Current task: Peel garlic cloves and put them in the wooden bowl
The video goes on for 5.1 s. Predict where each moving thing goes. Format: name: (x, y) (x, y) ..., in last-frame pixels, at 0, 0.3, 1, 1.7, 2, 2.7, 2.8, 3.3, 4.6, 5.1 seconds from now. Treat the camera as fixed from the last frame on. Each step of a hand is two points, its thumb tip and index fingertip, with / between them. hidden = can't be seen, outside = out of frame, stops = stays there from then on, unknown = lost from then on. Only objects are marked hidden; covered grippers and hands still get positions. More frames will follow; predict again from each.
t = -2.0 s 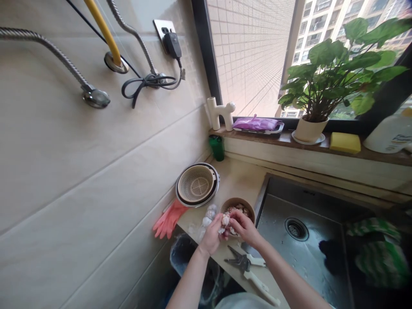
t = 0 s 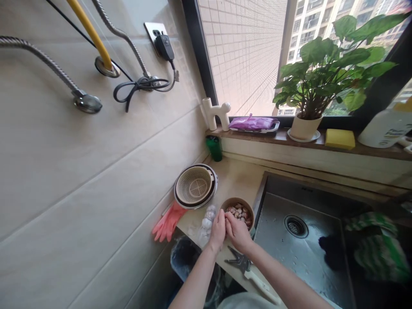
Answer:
partial garlic bulb: (225, 218) (225, 218) (229, 219) (225, 221) (201, 243) (183, 267) (183, 266) (181, 276) hidden hidden
left hand: (223, 210)/(229, 214) (225, 211)/(225, 219) (227, 209)/(226, 218) (223, 219)/(225, 214) (198, 243)/(202, 241) (180, 260)/(185, 263) (178, 259)/(184, 262) unknown
right hand: (226, 220)/(222, 221) (229, 214)/(225, 215) (231, 212)/(229, 215) (225, 222)/(225, 230) (201, 241)/(206, 248) (184, 260)/(186, 268) (183, 259)/(185, 268) (180, 271)/(186, 272) (236, 217)/(239, 214) (205, 245)/(206, 250)

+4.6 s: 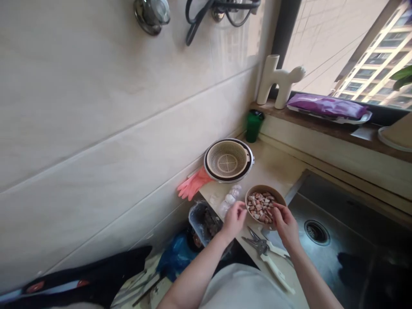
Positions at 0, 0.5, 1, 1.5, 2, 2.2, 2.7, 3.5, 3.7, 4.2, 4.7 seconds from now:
white mesh bag of garlic: (230, 199) (230, 199) (230, 199) (230, 199) (224, 207) (222, 208) (220, 211) (219, 212) stops
left hand: (243, 209)/(244, 204) (214, 207)/(217, 207) (211, 220)/(215, 219) (224, 212)/(225, 209) (217, 214)/(218, 216) (217, 220)/(217, 215) (215, 221)/(216, 218) (209, 218)/(211, 217) (206, 216)/(208, 217) (205, 220)/(206, 222) (204, 220)/(205, 221)
right hand: (273, 207)/(272, 204) (232, 220)/(231, 223) (220, 223)/(219, 212) (226, 213)/(228, 208) (222, 222)/(219, 220) (221, 225)/(217, 217) (219, 227)/(214, 222) unknown

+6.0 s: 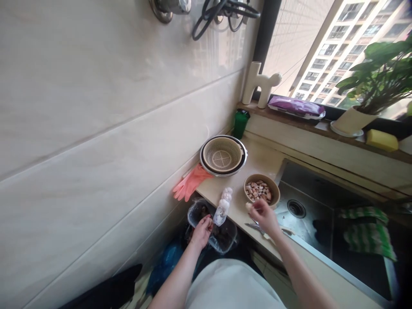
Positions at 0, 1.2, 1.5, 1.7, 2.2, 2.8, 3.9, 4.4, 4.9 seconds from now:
white mesh bag of garlic: (223, 206) (223, 206) (223, 206) (223, 206) (223, 206) (223, 206) (223, 206) (221, 212) (219, 215)
small cluster of garlic cloves: (210, 227) (217, 230) (219, 231) (216, 230) (219, 231) (248, 218) hidden hidden hidden
left hand: (210, 218)/(209, 216) (219, 227)/(221, 227) (217, 222)/(221, 229) (213, 220)/(219, 227) (225, 232)/(222, 238) (252, 221)/(250, 225) (229, 234)/(226, 233) (218, 213)/(217, 214) (221, 217)/(219, 215)
right hand: (250, 209)/(252, 209) (223, 229)/(221, 239) (223, 227)/(223, 237) (223, 227)/(224, 235) (221, 229)/(217, 230) (248, 218)/(247, 219) (240, 211)/(239, 216) (229, 209)/(218, 203) (225, 216)/(217, 208)

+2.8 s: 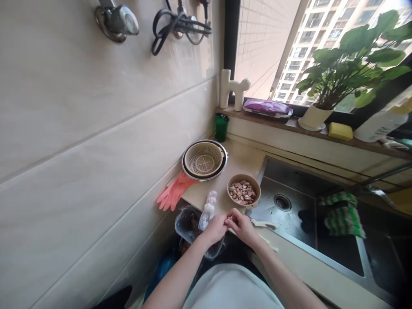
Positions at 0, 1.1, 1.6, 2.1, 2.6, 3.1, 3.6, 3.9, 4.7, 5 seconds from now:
white mesh bag of garlic: (208, 209) (208, 209) (207, 217) (205, 220) (204, 221) (204, 216) (212, 208) (212, 208) (206, 213) (205, 219)
whole white garlic bulb: hidden hidden hidden hidden hidden hidden hidden hidden (205, 214) (202, 223)
left hand: (232, 221)/(231, 225) (214, 237)/(212, 237) (203, 217)/(203, 218) (207, 222)/(205, 220) (201, 224)/(199, 223) (194, 224)/(198, 223) (203, 226)/(203, 226) (207, 226)/(201, 216) (202, 215)/(200, 210) (200, 217)/(200, 213)
right hand: (227, 218)/(228, 220) (222, 213)/(223, 218) (214, 212)/(203, 207) (210, 219)/(202, 212) (210, 218)/(204, 210) (208, 218)/(203, 208) (204, 233)/(203, 235) (230, 206)/(229, 207) (212, 212)/(210, 211) (209, 215)/(206, 218)

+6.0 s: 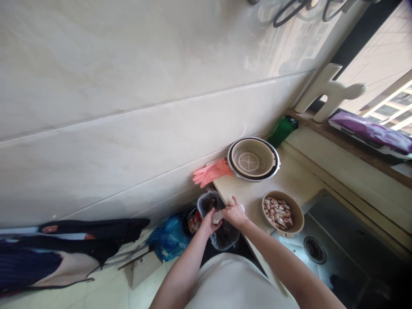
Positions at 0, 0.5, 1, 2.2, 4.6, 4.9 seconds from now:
white mesh bag of garlic: (223, 214) (224, 210) (231, 210) (246, 209) stops
right hand: (223, 216)/(223, 215) (229, 210)/(228, 210) (224, 213)/(224, 215) (224, 221)/(223, 216) (219, 219)/(217, 223) (221, 220)/(218, 224)

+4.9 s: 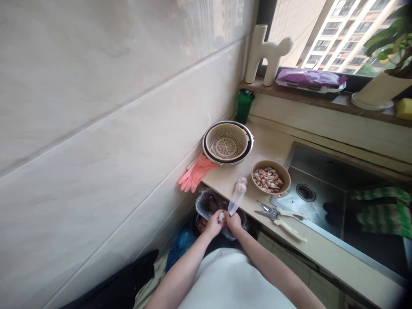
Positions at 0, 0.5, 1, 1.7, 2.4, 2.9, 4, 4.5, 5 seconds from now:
left hand: (226, 224)/(226, 212) (222, 220)/(221, 211) (220, 221)/(220, 211) (222, 220)/(220, 209) (221, 215)/(223, 214) (220, 219)/(223, 222) (219, 216)/(221, 216) (218, 212)/(219, 210) (220, 223)/(217, 211)
right hand: (225, 212)/(224, 217) (224, 212)/(223, 212) (224, 213)/(222, 218) (226, 215)/(222, 212) (223, 226)/(221, 214) (225, 227)/(222, 215) (225, 229)/(223, 215) (222, 227)/(224, 213) (223, 219)/(220, 215)

